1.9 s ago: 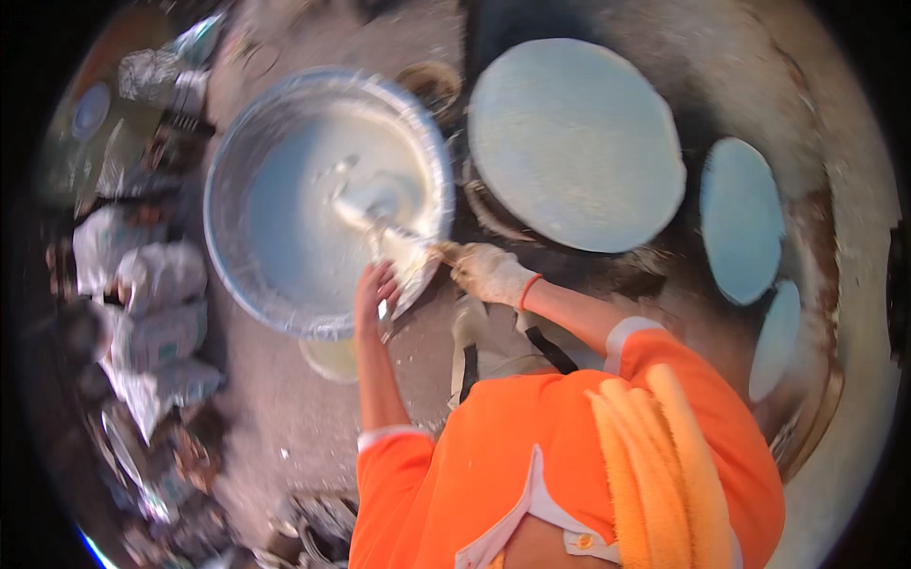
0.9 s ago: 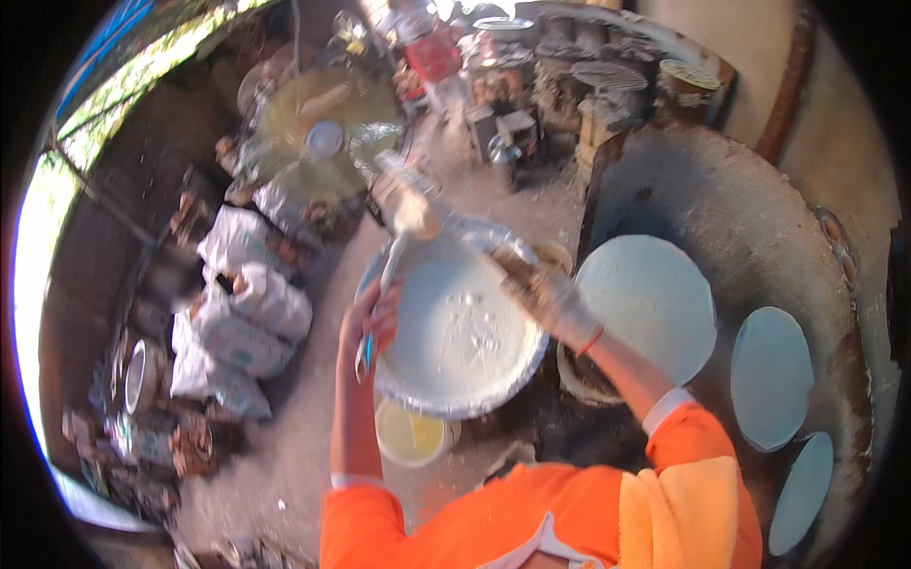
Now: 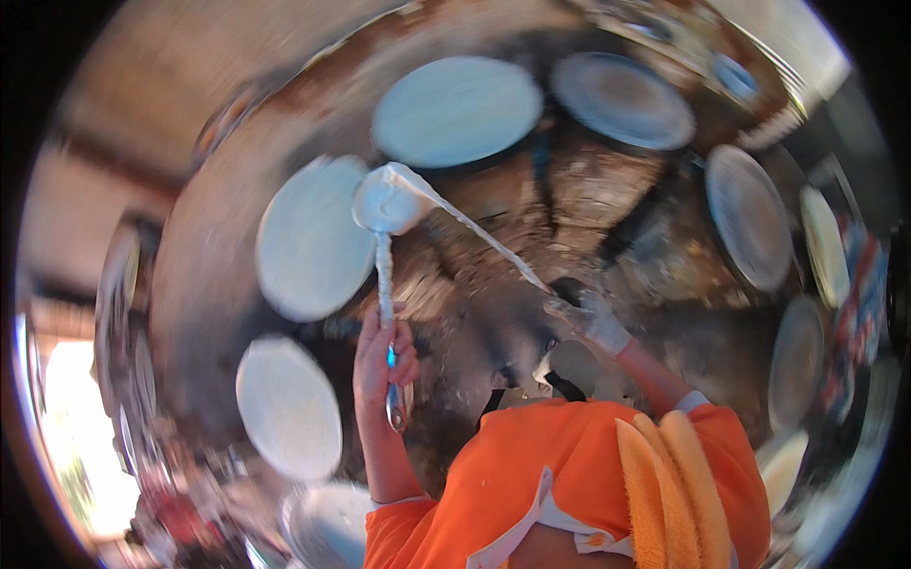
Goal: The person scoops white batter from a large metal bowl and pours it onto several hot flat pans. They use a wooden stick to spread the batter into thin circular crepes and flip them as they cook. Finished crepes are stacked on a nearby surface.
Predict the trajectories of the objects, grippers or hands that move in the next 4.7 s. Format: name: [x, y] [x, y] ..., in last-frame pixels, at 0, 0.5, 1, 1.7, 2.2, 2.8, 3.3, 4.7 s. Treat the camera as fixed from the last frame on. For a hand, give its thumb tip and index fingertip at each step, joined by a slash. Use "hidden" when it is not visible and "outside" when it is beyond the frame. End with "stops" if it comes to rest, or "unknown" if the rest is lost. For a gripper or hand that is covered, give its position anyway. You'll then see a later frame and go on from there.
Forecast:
metal ladle: [384, 270] [667, 112] [646, 107] [585, 65] [578, 69] [582, 69] [594, 66] [594, 138]
long flat batter spreader: [491, 240] [674, 164] [686, 164] [673, 127] [676, 130] [665, 111] [639, 111] [636, 165]
left hand: [389, 319]/[402, 309] [659, 115]/[663, 129] [614, 127]/[629, 115] [585, 84]/[580, 77] [578, 91]/[577, 82] [585, 84]/[584, 83] [592, 79]/[591, 79] [582, 177]/[580, 157]
right hand: [557, 306]/[554, 295] [662, 220]/[663, 213] [681, 209]/[691, 197] [659, 156]/[671, 146] [675, 166]/[682, 155] [674, 148]/[675, 135] [658, 152]/[657, 142] [644, 210]/[640, 205]

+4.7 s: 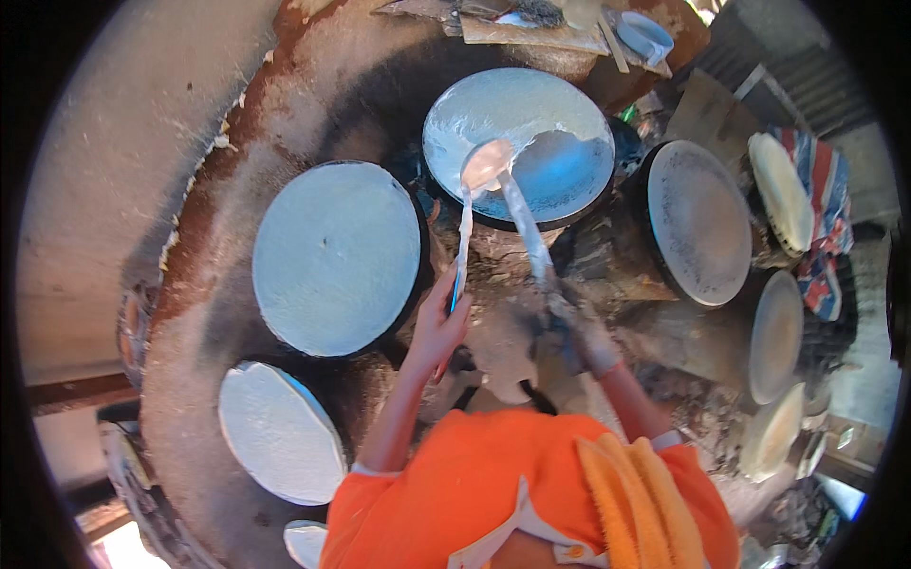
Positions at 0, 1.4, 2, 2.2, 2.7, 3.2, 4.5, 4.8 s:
metal ladle: [465, 232] [300, 381] [357, 410] [372, 370] [413, 315] [507, 252] [491, 124] [483, 197]
long flat batter spreader: [530, 235] [490, 205] [527, 225] [504, 220] [558, 207] [566, 218] [554, 218] [548, 199]
left hand: [469, 299]/[458, 265] [347, 443]/[323, 404] [421, 470]/[383, 427] [425, 424]/[391, 382] [452, 378]/[428, 333] [533, 325]/[510, 278] [491, 137]/[490, 145] [484, 220]/[482, 223]
right hand: [556, 301]/[550, 282] [475, 255]/[475, 251] [534, 275]/[529, 279] [509, 259]/[506, 260] [565, 240]/[557, 258] [587, 266]/[586, 268] [586, 278]/[576, 267] [548, 261]/[545, 260]

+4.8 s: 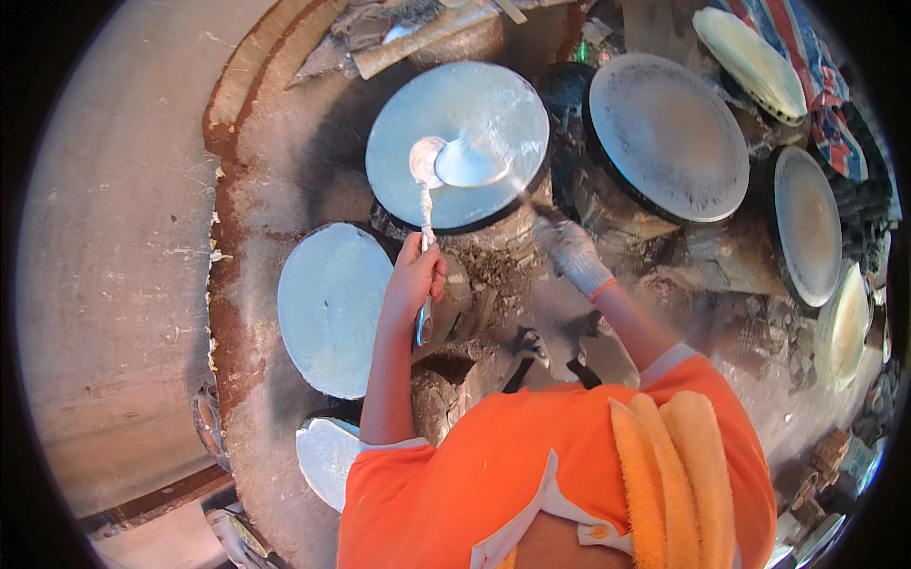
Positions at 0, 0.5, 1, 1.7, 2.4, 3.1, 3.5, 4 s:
metal ladle: [427, 220] [394, 201] [591, 84] [668, 105] [557, 62] [596, 118] [595, 119] [589, 74]
long flat batter spreader: [512, 182] [519, 158] [573, 193] [697, 148] [686, 115] [662, 110] [655, 93] [640, 121]
left hand: [436, 241]/[439, 242] [376, 248]/[416, 216] [557, 117]/[607, 111] [643, 144]/[640, 121] [568, 108]/[566, 98] [593, 164]/[604, 151] [602, 154]/[611, 149] [586, 97]/[595, 100]
right hand: [537, 241]/[536, 239] [544, 214]/[538, 199] [609, 258]/[606, 254] [699, 207]/[695, 198] [686, 165]/[687, 157] [683, 167]/[678, 156] [688, 149]/[684, 136] [684, 180]/[680, 166]

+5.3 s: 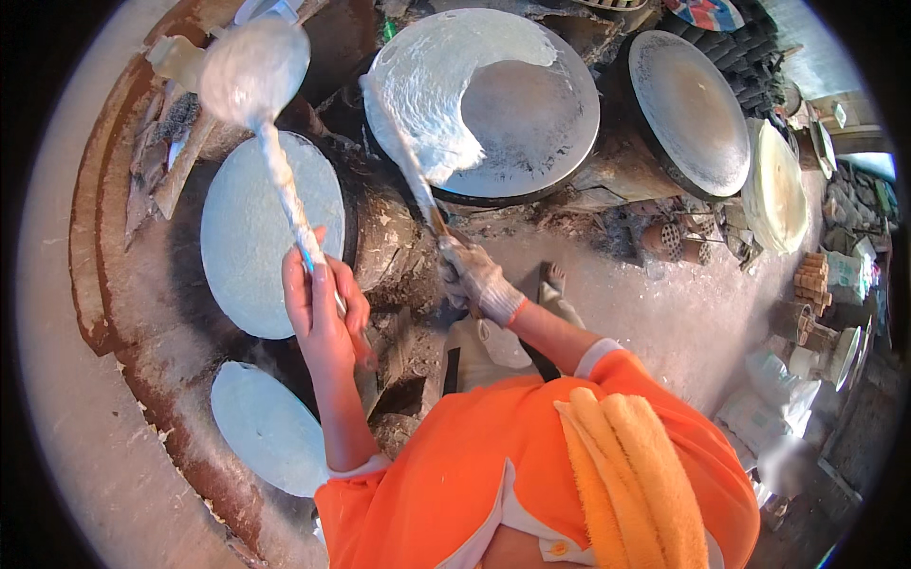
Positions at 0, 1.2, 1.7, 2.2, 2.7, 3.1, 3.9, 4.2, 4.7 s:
metal ladle: [285, 185] [367, 277] [414, 279] [477, 225] [534, 176] [489, 120] [455, 202] [478, 188] [448, 216]
long flat batter spreader: [416, 178] [540, 171] [547, 167] [576, 137] [554, 150] [550, 78] [552, 81] [543, 102] [481, 120]
left hand: [325, 274]/[326, 244] [414, 339]/[398, 302] [471, 331]/[448, 300] [516, 286]/[496, 250] [563, 237]/[546, 209] [486, 171]/[499, 157] [465, 256]/[473, 227] [491, 248]/[500, 222] [465, 260]/[472, 234]
right hand: [461, 245]/[453, 262] [566, 244]/[564, 265] [593, 223]/[591, 238] [611, 191]/[607, 211] [609, 191]/[606, 215] [595, 148]/[587, 126] [581, 153]/[577, 133] [575, 169]/[565, 149] [539, 180]/[530, 160]

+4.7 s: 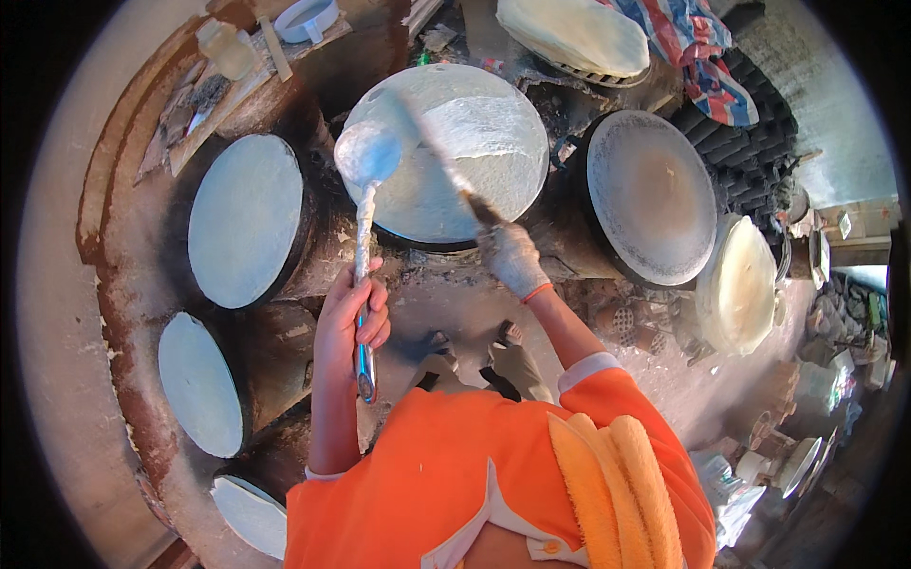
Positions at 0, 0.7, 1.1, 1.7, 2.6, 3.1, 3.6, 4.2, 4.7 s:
metal ladle: [363, 242] [389, 173] [384, 227] [327, 213] [281, 309] [284, 413] [265, 502] outside [508, 553]
long flat batter spreader: [450, 169] [506, 189] [452, 206] [459, 178] [449, 128] [347, 207] [237, 372] [212, 431] outside
left hand: [365, 280]/[379, 262] [398, 198]/[394, 201] [395, 248]/[393, 251] [314, 247]/[344, 233] [285, 349]/[300, 327] [304, 428]/[308, 415] [287, 510]/[283, 501] outside [507, 548]/[513, 549]
right hand: [486, 235]/[484, 215] [508, 265]/[507, 247] [461, 261]/[461, 244] [502, 249]/[498, 246] [476, 188]/[475, 164] [424, 265]/[412, 233] [301, 384]/[290, 369] [256, 436]/[240, 418] outside

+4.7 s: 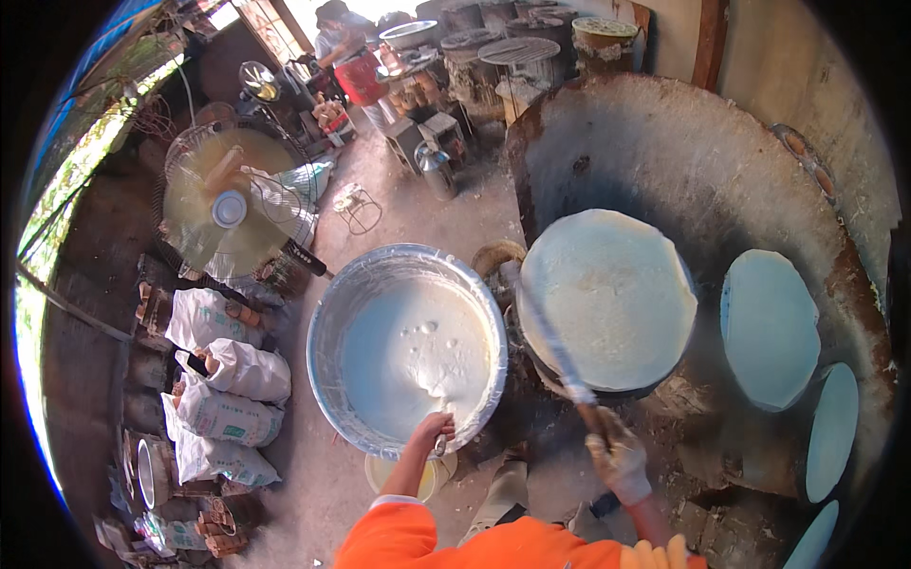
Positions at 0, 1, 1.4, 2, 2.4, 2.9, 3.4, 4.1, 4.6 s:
metal ladle: [443, 410] [216, 274] [409, 411] [406, 405] [250, 367] [363, 375] [215, 329] [393, 363] [468, 397]
long flat batter spreader: [564, 363] [630, 324] [633, 310] [451, 396] [328, 321] [409, 259] [547, 344] [566, 369] [663, 526]
left hand: [451, 417]/[445, 423] [211, 325]/[244, 313] [421, 416]/[415, 424] [397, 424]/[406, 429] [235, 381]/[258, 390] [361, 379]/[372, 385] [218, 345]/[238, 354] [391, 384]/[397, 389] [443, 425]/[440, 429]
right hand: [597, 440]/[608, 412] [639, 385]/[637, 351] [645, 378]/[645, 355] [505, 442]/[481, 414] [432, 386]/[390, 355] [470, 355]/[472, 316] [569, 414]/[577, 396] [580, 451]/[586, 435] [623, 568]/[630, 553]

